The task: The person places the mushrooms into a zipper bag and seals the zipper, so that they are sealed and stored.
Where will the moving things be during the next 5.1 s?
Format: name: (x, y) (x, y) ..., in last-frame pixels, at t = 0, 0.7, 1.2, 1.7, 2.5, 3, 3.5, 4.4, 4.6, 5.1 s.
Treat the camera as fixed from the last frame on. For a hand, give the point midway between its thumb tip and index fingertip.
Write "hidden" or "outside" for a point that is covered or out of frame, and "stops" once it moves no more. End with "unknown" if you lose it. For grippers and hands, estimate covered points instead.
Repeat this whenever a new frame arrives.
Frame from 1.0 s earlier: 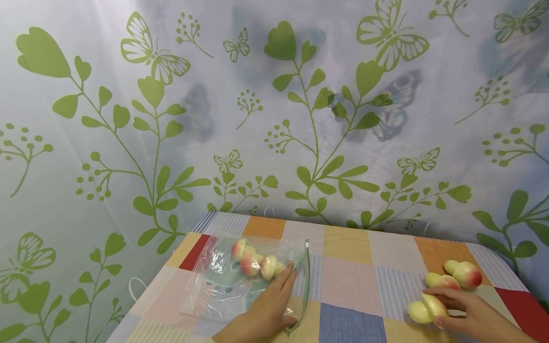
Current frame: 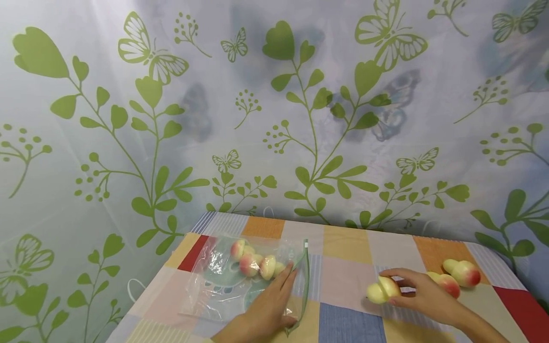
yellow and red toy mushroom: (383, 291) (359, 286) (343, 282) (318, 275) (300, 275) (299, 276) (292, 272) (280, 271) (279, 271) (273, 270)
right hand: (390, 289) (366, 285) (349, 281) (324, 275) (303, 275) (301, 273) (298, 276) (296, 274) (295, 273) (291, 272)

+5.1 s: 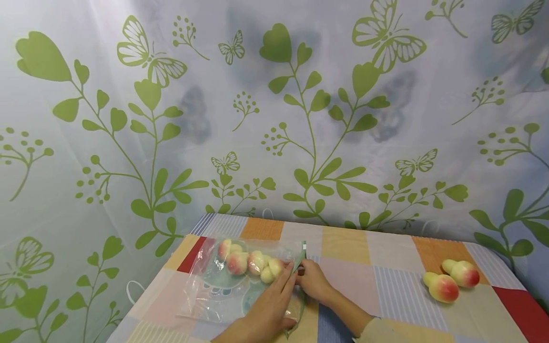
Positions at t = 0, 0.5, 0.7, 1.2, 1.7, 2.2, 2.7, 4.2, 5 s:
right hand: (290, 273) (290, 273) (293, 275) (301, 275) (314, 269) (331, 267) (350, 266) (416, 263) (445, 271)

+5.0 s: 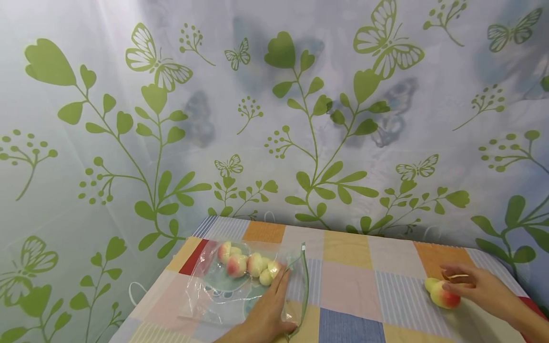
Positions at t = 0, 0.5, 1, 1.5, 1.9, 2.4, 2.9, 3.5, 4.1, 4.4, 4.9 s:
yellow and red toy mushroom: (443, 293) (442, 292) (439, 292) (437, 292) (427, 287) (406, 284) (385, 281) (356, 283) (329, 281) (314, 282) (298, 279)
right hand: (447, 275) (452, 286) (442, 293) (440, 294) (432, 288) (410, 285) (389, 284) (362, 285) (335, 284) (319, 285) (302, 281)

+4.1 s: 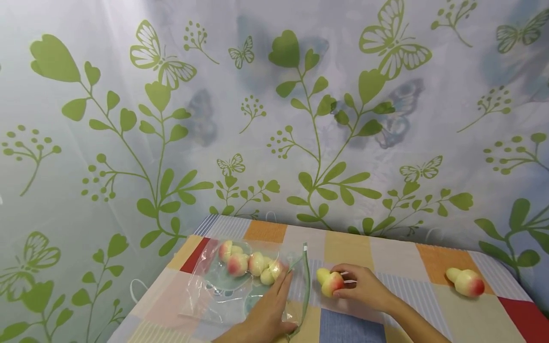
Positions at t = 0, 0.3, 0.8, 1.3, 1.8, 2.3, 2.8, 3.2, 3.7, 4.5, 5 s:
yellow and red toy mushroom: (330, 282) (315, 283) (299, 279) (297, 279) (290, 275) (281, 273) (274, 275) stops
right hand: (336, 285) (321, 286) (303, 282) (300, 282) (298, 283) (292, 283) (289, 281) (289, 279) (297, 284) (310, 278) (323, 277)

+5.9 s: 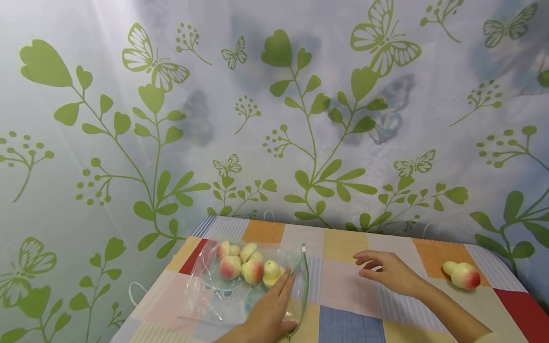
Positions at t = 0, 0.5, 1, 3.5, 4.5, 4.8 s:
yellow and red toy mushroom: (462, 274) (462, 274) hidden (457, 269) (429, 262) (421, 260)
right hand: (360, 265) (394, 257) (422, 250) (463, 270) (429, 260) (421, 260)

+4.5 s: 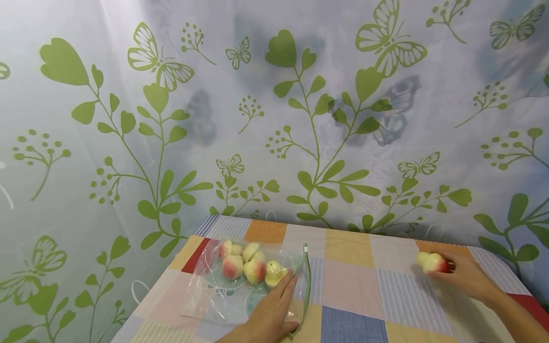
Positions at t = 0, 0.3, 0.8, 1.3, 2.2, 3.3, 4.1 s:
yellow and red toy mushroom: (432, 263) (425, 262) (409, 262) (392, 263) (348, 273) (311, 277) (290, 277)
right hand: (432, 262) (425, 262) (411, 264) (393, 265) (351, 274) (314, 278) (301, 282)

